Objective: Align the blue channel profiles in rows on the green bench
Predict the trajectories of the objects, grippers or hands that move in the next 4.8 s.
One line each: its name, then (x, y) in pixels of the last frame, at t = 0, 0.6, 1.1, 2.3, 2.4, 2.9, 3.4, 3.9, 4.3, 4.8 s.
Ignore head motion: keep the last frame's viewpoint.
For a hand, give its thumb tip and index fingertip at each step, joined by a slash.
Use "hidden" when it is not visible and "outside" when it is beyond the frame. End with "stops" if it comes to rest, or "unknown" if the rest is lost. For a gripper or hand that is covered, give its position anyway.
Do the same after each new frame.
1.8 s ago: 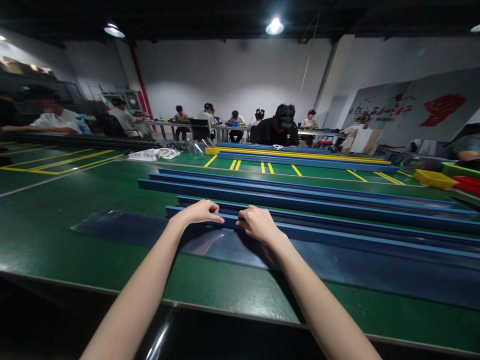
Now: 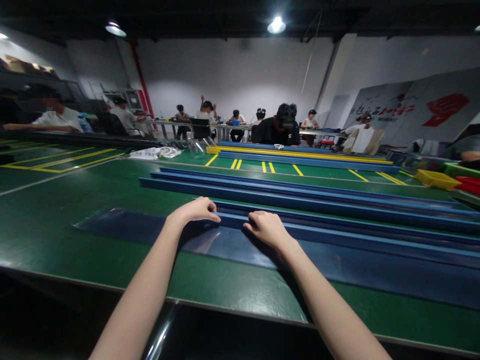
long blue channel profile: (313, 231) (305, 231) (299, 229) (302, 229) (302, 229) (301, 229) (300, 229) (300, 229) (301, 229) (306, 226)
left hand: (220, 221)/(213, 220) (220, 221)/(213, 220) (221, 221)/(213, 219) (219, 218)/(207, 218) (219, 218)/(208, 219) (212, 205)/(208, 212) (208, 205)/(206, 212) (209, 205)/(206, 212) (207, 205)/(202, 212) (222, 207)/(212, 215)

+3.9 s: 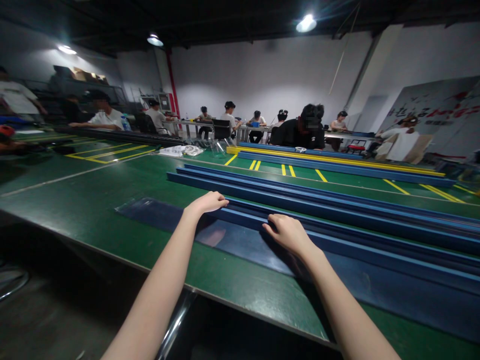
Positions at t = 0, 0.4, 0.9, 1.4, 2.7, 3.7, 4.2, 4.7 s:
long blue channel profile: (323, 238) (323, 239) (328, 236) (357, 245) (338, 240) (310, 231) (305, 225) (306, 222)
left hand: (228, 203)/(224, 209) (226, 202)/(221, 209) (241, 206)/(230, 213) (285, 229)/(277, 228) (272, 224)/(272, 221) (277, 223)/(277, 221) (264, 213)/(264, 214) (267, 210)/(264, 210)
right hand: (265, 225)/(270, 228) (266, 225)/(270, 228) (273, 227)/(277, 228) (313, 238)/(314, 239) (297, 228)/(294, 229) (324, 232)/(319, 234) (346, 234)/(344, 234) (355, 231)/(351, 231)

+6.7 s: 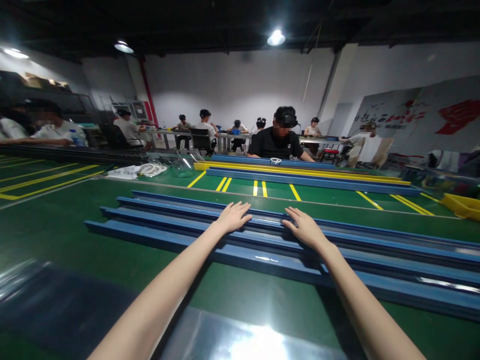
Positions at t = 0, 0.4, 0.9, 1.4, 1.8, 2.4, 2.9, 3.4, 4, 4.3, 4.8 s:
long blue channel profile: (275, 216) (271, 218) (268, 218) (268, 210) (271, 202) (266, 269) (262, 278) (255, 279) (258, 279) (248, 276) (199, 265)
left hand: (251, 216)/(251, 205) (255, 219)/(252, 207) (255, 220)/(252, 205) (253, 216)/(254, 197) (252, 213)/(256, 185) (240, 292)/(242, 247) (233, 297)/(236, 255) (221, 293)/(224, 255) (198, 273)/(206, 252) (178, 266)/(188, 255) (249, 280)/(251, 272)
right hand: (283, 222)/(285, 211) (277, 222)/(281, 212) (277, 225)/(279, 210) (281, 218)/(283, 202) (292, 217)/(294, 192) (294, 301)/(295, 260) (282, 308)/(284, 267) (267, 308)/(274, 273) (347, 298)/(343, 282) (354, 292)/(356, 295) (281, 271)/(286, 277)

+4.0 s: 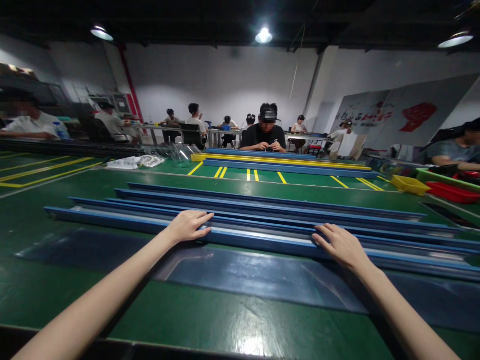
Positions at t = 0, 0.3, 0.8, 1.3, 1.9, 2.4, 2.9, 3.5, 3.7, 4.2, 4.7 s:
long blue channel profile: (253, 237) (246, 235) (207, 229) (198, 228) (174, 226) (167, 223) (163, 219) (161, 215) (162, 214) (162, 215) (168, 218)
left hand: (210, 228)/(214, 216) (195, 223)/(200, 218) (248, 228)/(250, 225) (248, 228)/(248, 220) (233, 226)/(235, 220) (218, 223)/(222, 217) (213, 217)/(218, 213) (215, 214)/(219, 209) (215, 214)/(219, 210) (208, 214)/(211, 209) (257, 226)/(255, 219)
right hand: (314, 236)/(314, 230) (318, 232)/(321, 236) (270, 223)/(274, 229) (273, 229)/(275, 228) (326, 235)/(325, 237) (319, 236)/(319, 235) (311, 231)/(312, 231) (307, 224)/(310, 226) (308, 224)/(311, 227) (301, 226)/(303, 230) (303, 229)/(305, 233)

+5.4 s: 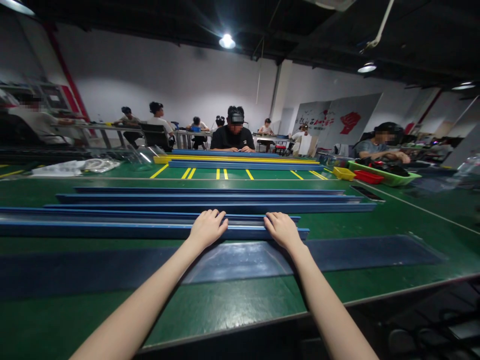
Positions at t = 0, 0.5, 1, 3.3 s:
clear plastic film strip: hidden hidden (227, 261) (243, 256)
left hand: (226, 219)/(225, 214) (226, 220)/(226, 213) (249, 268)/(249, 252) (245, 256)/(246, 255)

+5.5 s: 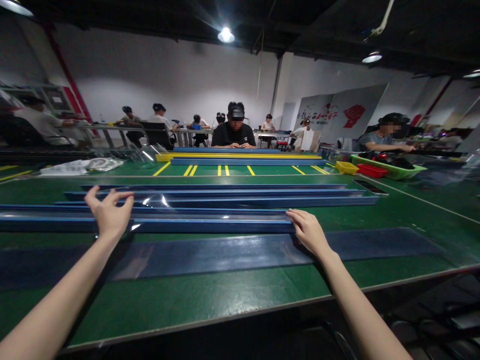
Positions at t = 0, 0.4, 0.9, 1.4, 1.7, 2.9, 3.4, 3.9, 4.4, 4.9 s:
left hand: (131, 195)/(130, 192) (125, 208)/(130, 212) (192, 208)/(198, 205) (247, 218)/(247, 209) (245, 219)/(246, 212) (226, 213)/(224, 206) (212, 214)/(210, 207) (222, 215)/(220, 207) (254, 221)/(254, 210) (237, 216)/(236, 212)
right hand: (294, 221)/(285, 214) (290, 221)/(285, 214) (279, 223)/(274, 212) (255, 229)/(254, 210) (270, 221)/(269, 209) (283, 217)/(283, 209) (277, 219)/(276, 210) (278, 219)/(280, 211) (279, 219)/(279, 210) (284, 216)/(284, 210)

